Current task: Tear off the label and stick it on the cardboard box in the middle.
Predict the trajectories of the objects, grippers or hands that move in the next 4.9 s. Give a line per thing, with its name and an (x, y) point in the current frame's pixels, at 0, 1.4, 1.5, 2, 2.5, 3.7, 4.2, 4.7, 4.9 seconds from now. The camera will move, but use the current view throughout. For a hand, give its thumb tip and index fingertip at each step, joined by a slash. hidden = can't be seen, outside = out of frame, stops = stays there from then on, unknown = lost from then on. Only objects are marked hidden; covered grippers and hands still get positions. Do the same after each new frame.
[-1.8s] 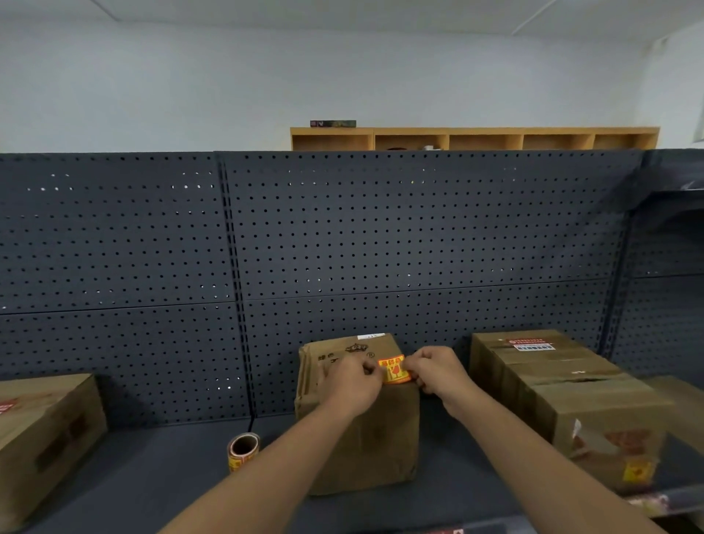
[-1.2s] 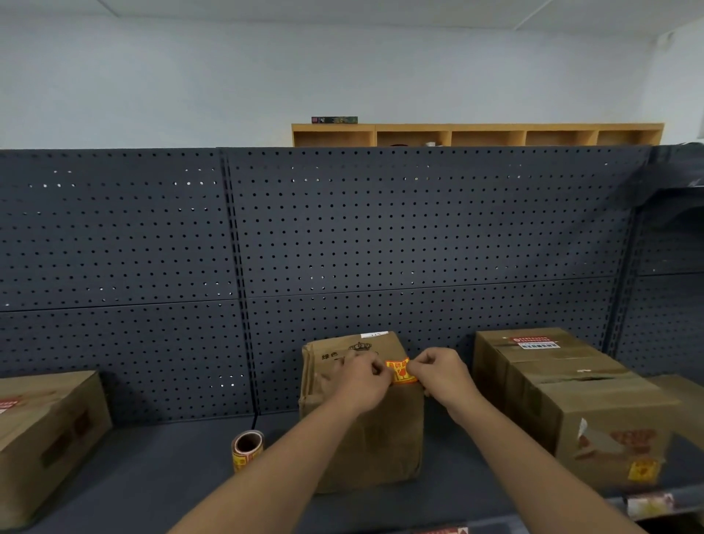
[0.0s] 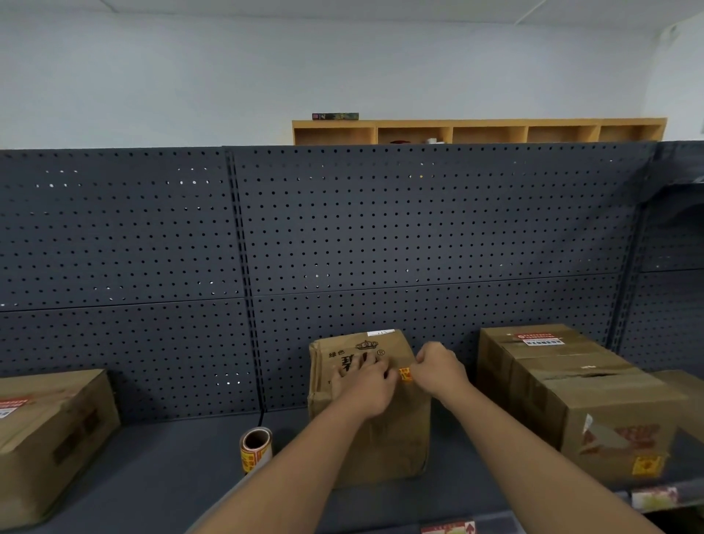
small cardboard baby wipes box: (370, 411) (370, 411) (370, 411) (370, 411) (370, 411) (370, 411) (370, 408) (387, 403) (388, 406)
yellow and red fragile label: (405, 374) (407, 375) (407, 375) (407, 375) hidden (408, 373) (405, 371) (380, 349) hidden
left hand: (393, 365)/(387, 352) (383, 365)/(384, 354) (384, 364)/(382, 353) (386, 364)/(382, 352) (396, 364)/(383, 353) (389, 366)/(383, 353) (341, 367)/(323, 349) (329, 389)/(332, 382) (339, 395)/(344, 408)
right hand: (412, 365)/(415, 365) (417, 369)/(417, 366) (416, 369)/(418, 366) (410, 365)/(417, 371) (403, 365)/(419, 375) (421, 359)/(419, 368) (407, 354)/(411, 367) (375, 347)/(387, 365) (341, 373)/(349, 373)

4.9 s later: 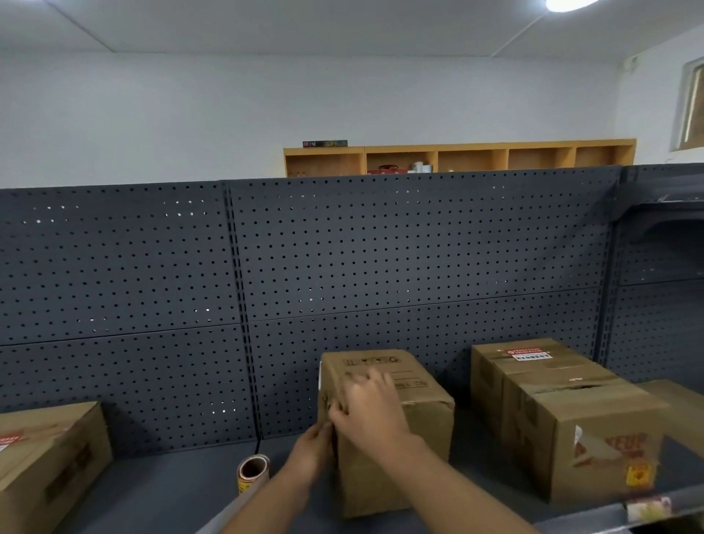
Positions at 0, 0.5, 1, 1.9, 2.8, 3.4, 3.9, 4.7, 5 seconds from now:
small cardboard baby wipes box: (385, 427) (380, 434) (381, 423) (368, 428) stops
left hand: (336, 418)/(341, 431) (343, 385)/(331, 372) (343, 382)/(324, 369) (271, 463)/(281, 451) (245, 499)/(257, 476) (249, 491)/(255, 483) (250, 484)/(263, 473) (256, 495)/(268, 486) (255, 499)/(267, 492)
right hand: (337, 395)/(345, 395) (391, 373)/(391, 374) (399, 371)/(409, 378) (300, 412)/(321, 399) (261, 455)/(265, 451) (267, 480)/(262, 491) (261, 475)/(257, 479) (265, 482)/(263, 490) (268, 486)/(265, 496)

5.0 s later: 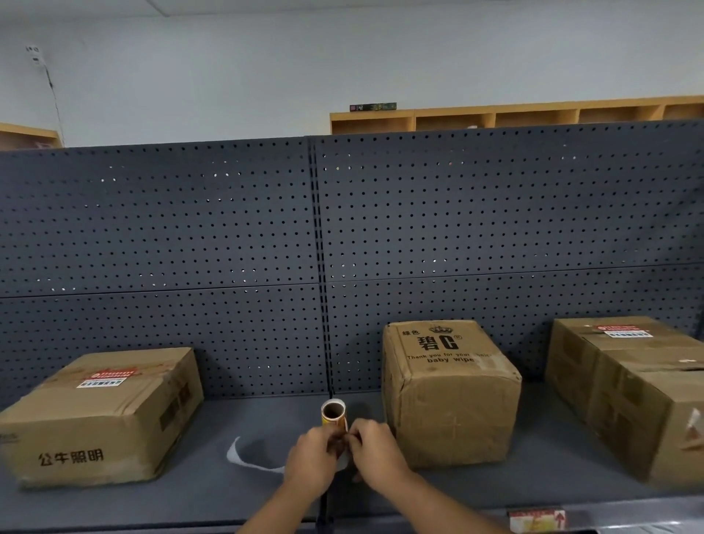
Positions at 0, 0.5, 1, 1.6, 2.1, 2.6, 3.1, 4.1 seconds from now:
yellow and red fragile label: hidden hidden (354, 429) (360, 382) (372, 384) (383, 387) (443, 375) (495, 356)
left hand: (338, 446)/(349, 441) (330, 440)/(348, 434) (313, 435)/(327, 429) (340, 398)/(349, 390) (340, 368)/(360, 383) (373, 384)/(378, 389) (428, 366)/(429, 373) (479, 351)/(481, 353)
right hand: (352, 436)/(350, 445) (359, 436)/(357, 451) (369, 425)/(366, 439) (375, 385)/(379, 397) (367, 388)/(374, 395) (405, 386)/(399, 388) (455, 368)/(455, 372) (502, 352)/(508, 356)

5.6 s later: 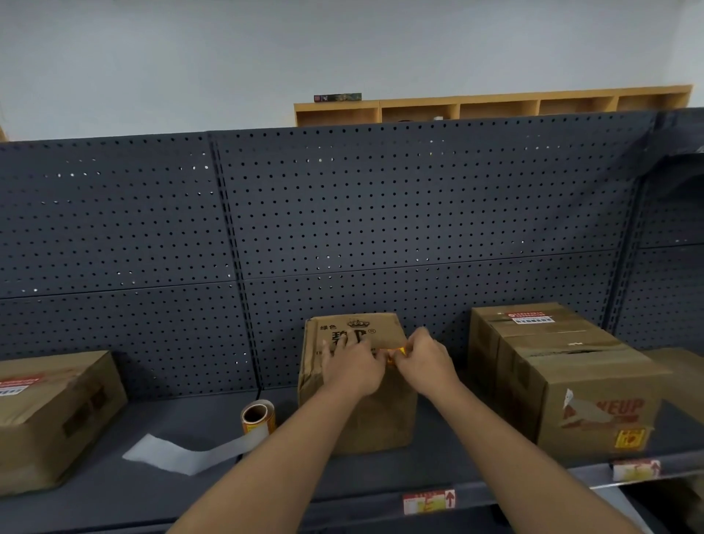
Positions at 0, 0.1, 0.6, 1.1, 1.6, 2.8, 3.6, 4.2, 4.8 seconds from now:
left hand: (382, 344)/(365, 331) (380, 346)/(365, 335) (380, 347)/(370, 341) (371, 345)/(364, 346) (372, 340)/(361, 325) (371, 344)/(360, 326) (373, 342)/(360, 325) (368, 341)/(361, 325) (358, 338)/(358, 330)
right hand: (392, 350)/(409, 347) (390, 349)/(410, 356) (404, 347)/(404, 367) (395, 345)/(399, 367) (393, 344)/(404, 363) (390, 338)/(396, 366) (392, 342)/(393, 370) (393, 340)/(394, 371) (400, 329)/(394, 361)

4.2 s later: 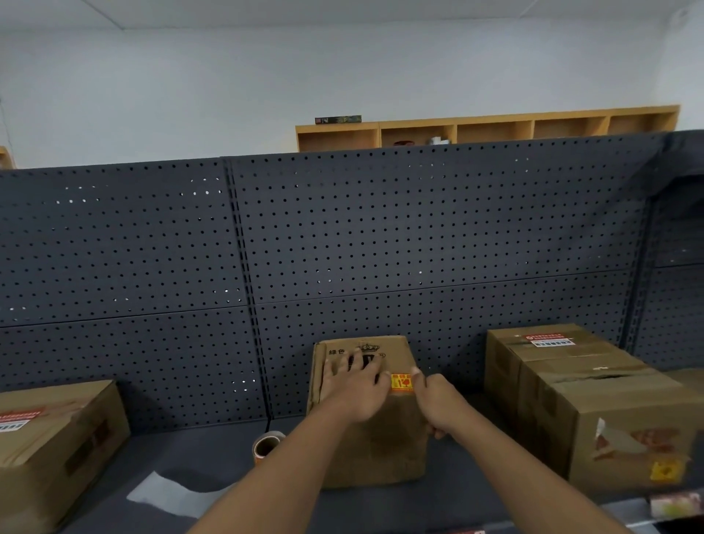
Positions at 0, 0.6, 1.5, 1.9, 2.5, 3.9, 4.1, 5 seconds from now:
small cardboard baby wipes box: (370, 413) (370, 413) (363, 411) (363, 411) (368, 395) (363, 422) stops
yellow and red fragile label: (401, 381) (402, 379) (398, 379) (397, 381) (409, 403) (403, 482) stops
left hand: (387, 368)/(377, 350) (377, 366)/(375, 357) (322, 373)/(304, 385) (321, 371)/(307, 386) (337, 408)/(326, 393) (321, 467)/(306, 392) (330, 405)/(295, 370) (315, 384)/(322, 371)
right hand: (413, 367)/(414, 400) (420, 356)/(414, 389) (409, 373)/(408, 382) (406, 374)/(402, 384) (409, 406)/(415, 381) (401, 447)/(413, 402) (404, 387)/(420, 368) (400, 382)/(399, 379)

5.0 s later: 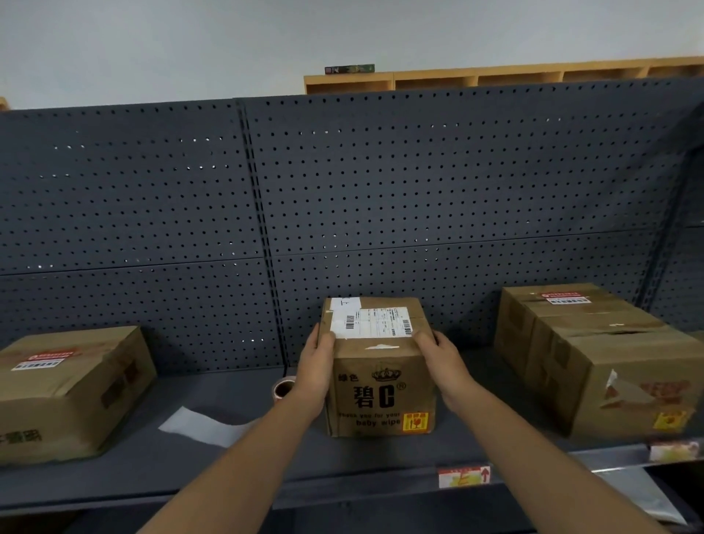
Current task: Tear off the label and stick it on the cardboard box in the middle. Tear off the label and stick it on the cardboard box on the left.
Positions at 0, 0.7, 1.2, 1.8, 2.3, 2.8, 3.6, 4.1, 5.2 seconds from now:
small cardboard baby wipes box: (378, 367) (407, 360) (462, 348) (468, 351) (469, 352) (473, 351) (479, 344) (479, 344) hidden
yellow and red fragile label: (415, 422) (451, 417) (521, 396) (525, 392) (526, 393) (523, 395) (523, 395) hidden hidden
left hand: (334, 331)/(339, 320) (370, 328)/(375, 317) (434, 311)/(436, 301) (448, 312)/(444, 304) (450, 313)/(445, 312) (425, 319)/(413, 306) (288, 350)/(280, 329) (155, 366)/(154, 345) outside
right hand: (416, 332)/(415, 330) (452, 316)/(445, 319) (513, 295)/(509, 301) (512, 303)/(513, 303) (516, 307)/(510, 311) (497, 317)/(491, 301) (386, 350)/(386, 324) (284, 356)/(290, 331) (70, 357)/(92, 351)

